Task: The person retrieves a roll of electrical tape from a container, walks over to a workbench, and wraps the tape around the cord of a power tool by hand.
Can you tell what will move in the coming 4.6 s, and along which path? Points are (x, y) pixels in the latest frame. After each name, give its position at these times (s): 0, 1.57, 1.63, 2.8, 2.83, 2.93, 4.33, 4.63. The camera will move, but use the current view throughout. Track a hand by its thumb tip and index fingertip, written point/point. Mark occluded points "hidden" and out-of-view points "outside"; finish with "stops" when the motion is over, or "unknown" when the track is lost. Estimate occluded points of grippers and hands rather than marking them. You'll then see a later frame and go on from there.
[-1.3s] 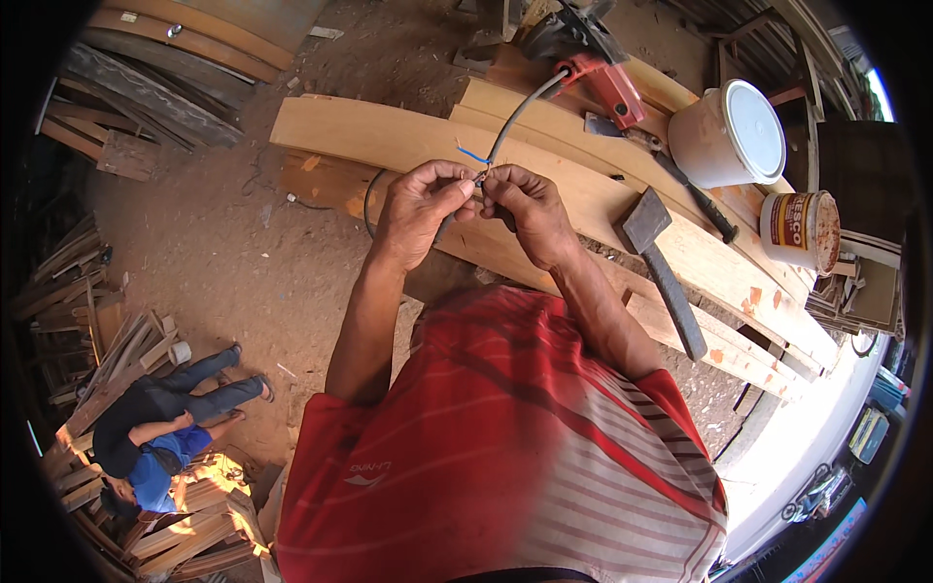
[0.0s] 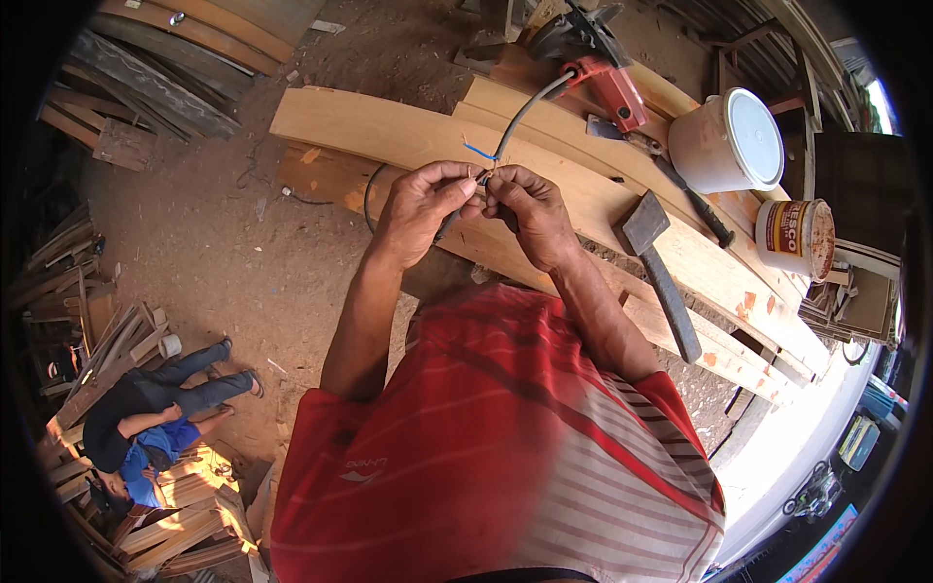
black power tool cord: (501, 146) (362, 217) (362, 215) (507, 142) (507, 141) (503, 142) (502, 153) (500, 150)
left hand: (467, 180)/(476, 175) (489, 193)/(481, 186) (487, 192)/(481, 185) (472, 186)/(474, 183) (470, 186)/(473, 183) (467, 186)/(470, 184) (475, 187)/(480, 176) (468, 174)/(470, 172)
right hand: (498, 182)/(486, 186) (433, 155)/(480, 150) (431, 158)/(476, 150) (489, 161)/(480, 154) (490, 161)/(481, 154) (492, 169)/(481, 161) (486, 211)/(487, 209) (489, 224)/(488, 216)

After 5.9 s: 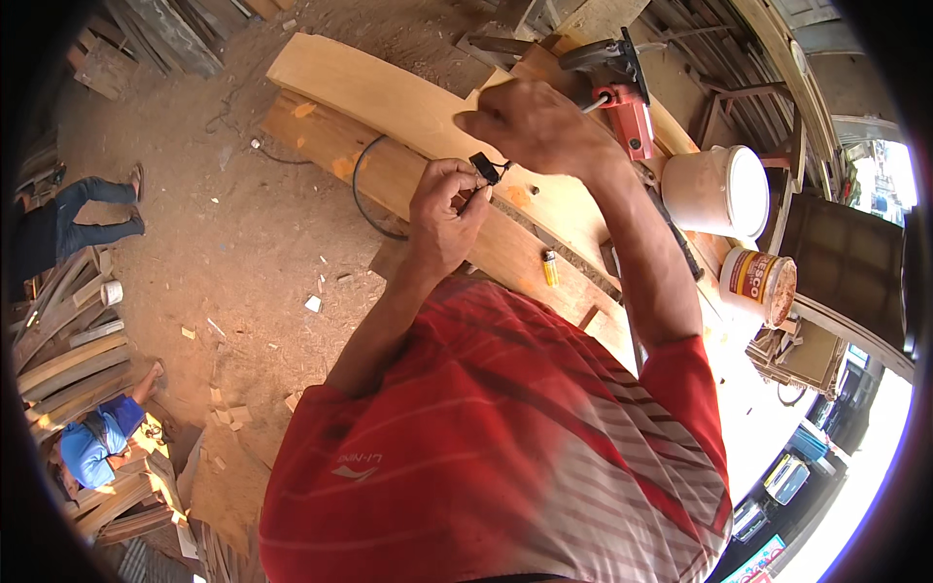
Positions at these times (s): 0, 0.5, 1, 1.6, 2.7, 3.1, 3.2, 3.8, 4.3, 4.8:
black electrical tape roll: (484, 168) (483, 170) (502, 189) (513, 196) (476, 156) (468, 152) (471, 159) (496, 188) (512, 187) (492, 172)
black power tool cord: (506, 165) (508, 154) (512, 153) (509, 153) (569, 117) (501, 145) (502, 145) (506, 153) (509, 152) (562, 123)
left hand: (486, 188)/(483, 181) (471, 181)/(469, 175) (475, 178)/(471, 179) (474, 174)/(467, 175) (476, 182)/(470, 178) (467, 171)/(457, 169) (464, 169)/(454, 168) (474, 179)/(473, 171) stops
right hand: (464, 135)/(505, 148) (486, 195)/(485, 179) (499, 210)/(504, 201) (505, 217)/(517, 210) (488, 161)/(517, 173) (470, 188)/(474, 166) (470, 189)/(474, 171) (504, 209)/(507, 192) (517, 208)/(526, 191) (440, 155)/(461, 142)

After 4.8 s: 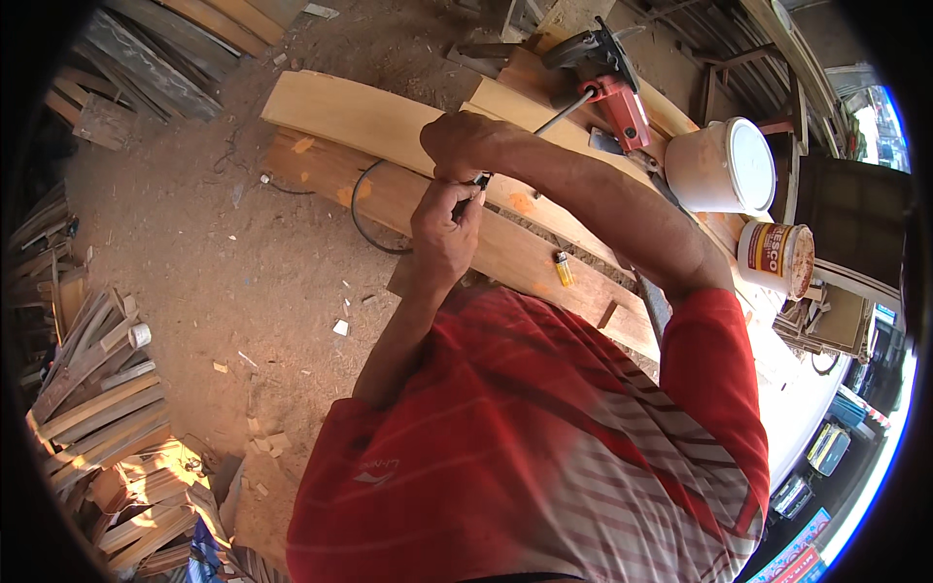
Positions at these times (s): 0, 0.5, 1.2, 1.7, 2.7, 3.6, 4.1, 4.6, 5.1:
black electrical tape roll: (486, 186) (469, 175) (498, 205) (509, 215) (525, 231) (475, 177) (466, 174) (485, 206) (488, 207)
black power tool cord: (548, 125) (498, 159) (507, 172) (519, 177) (530, 179) (514, 165) (502, 166) (499, 164) (508, 170)
left hand: (479, 193)/(473, 191) (471, 192)/(468, 192) (475, 193)/(470, 189) (486, 203)/(483, 196) (498, 205)/(493, 201) (482, 204)/(481, 201) (468, 190)/(467, 186) stops
right hand: (436, 175)/(455, 159) (496, 205)/(503, 181) (499, 227)/(506, 210) (502, 233)/(516, 219) (517, 245)/(524, 226) (504, 181)/(532, 190) (486, 203)/(482, 197) (491, 181)/(494, 183) (489, 231)/(496, 219)

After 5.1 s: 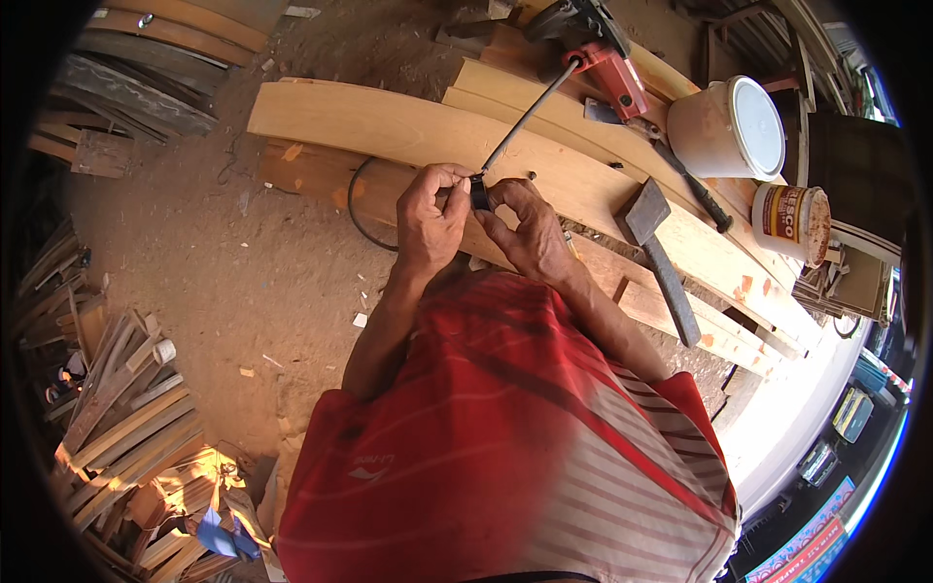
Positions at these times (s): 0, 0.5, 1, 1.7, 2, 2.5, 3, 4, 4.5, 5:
black electrical tape roll: (480, 194) (496, 217) (482, 199) (461, 176) (464, 171) (495, 197) (505, 207) (505, 228) (496, 216) (484, 177)
black power tool cord: (496, 153) (514, 162) (549, 86) (545, 89) (486, 147) (509, 163) (519, 171) (515, 169) (508, 161) (506, 157)
left hand: (461, 183)/(460, 178) (481, 203)/(480, 194) (477, 195)/(468, 189) (464, 190)/(456, 184) (454, 183)/(447, 177) (481, 188)/(474, 181) (503, 190)/(500, 190) (501, 189)/(502, 196) (491, 198)/(495, 197) (481, 202)/(480, 191)
right hand: (483, 218)/(489, 205) (501, 238)/(502, 221) (434, 159)/(464, 145) (428, 148)/(459, 144) (482, 210)/(491, 184) (484, 216)/(488, 201) (492, 228)/(504, 218) (492, 250)/(513, 247) (518, 195)/(510, 180) (509, 201)/(513, 195)

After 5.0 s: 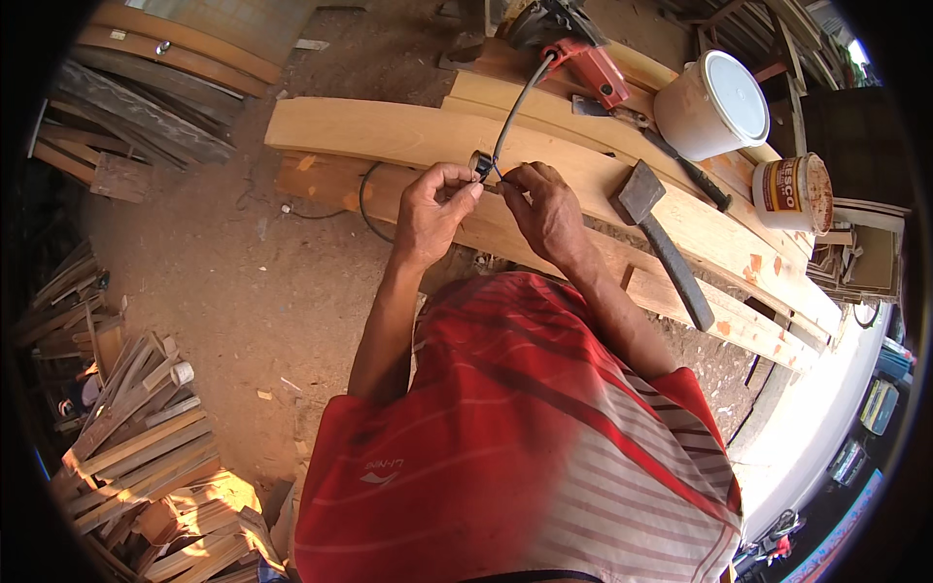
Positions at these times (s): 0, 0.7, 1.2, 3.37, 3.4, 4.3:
black electrical tape roll: (480, 166) (516, 189) (521, 189) (507, 185) (508, 186) (527, 194)
black power tool cord: (499, 147) (528, 161) (531, 163) (521, 150) (521, 150) (540, 171)
left hand: (478, 189)/(478, 181) (511, 209)/(526, 196) (517, 209)/(524, 198) (500, 186)/(501, 179) (501, 186)/(501, 179) (526, 194)/(526, 194)
right hand: (505, 189)/(509, 184) (535, 213)/(532, 211) (530, 215)/(531, 213) (524, 199)/(525, 188) (523, 199)/(525, 189) (537, 222)/(542, 211)

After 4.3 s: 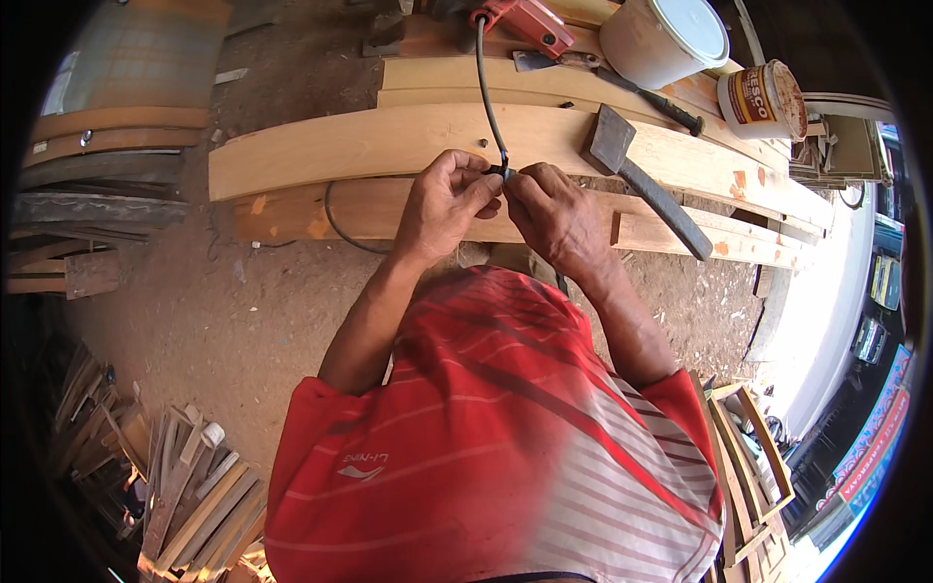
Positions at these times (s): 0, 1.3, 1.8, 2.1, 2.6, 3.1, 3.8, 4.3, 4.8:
black electrical tape roll: (494, 175) (493, 201) (487, 194) (485, 199) (488, 181) (477, 182) hidden hidden hidden
left hand: (493, 176)/(492, 174) (503, 191)/(512, 190) (503, 186)/(510, 186) (505, 188)/(513, 191) (507, 183)/(507, 178) (498, 184)/(504, 188) (504, 186)/(507, 189) (500, 190)/(505, 194) (496, 169)/(495, 164)
right hand: (513, 201)/(515, 189) (522, 205)/(523, 192) (522, 204)/(520, 188) (522, 204)/(520, 190) (526, 187)/(523, 196) (525, 197)/(523, 179) (526, 208)/(524, 193) (517, 215)/(518, 197) (514, 166)/(516, 186)

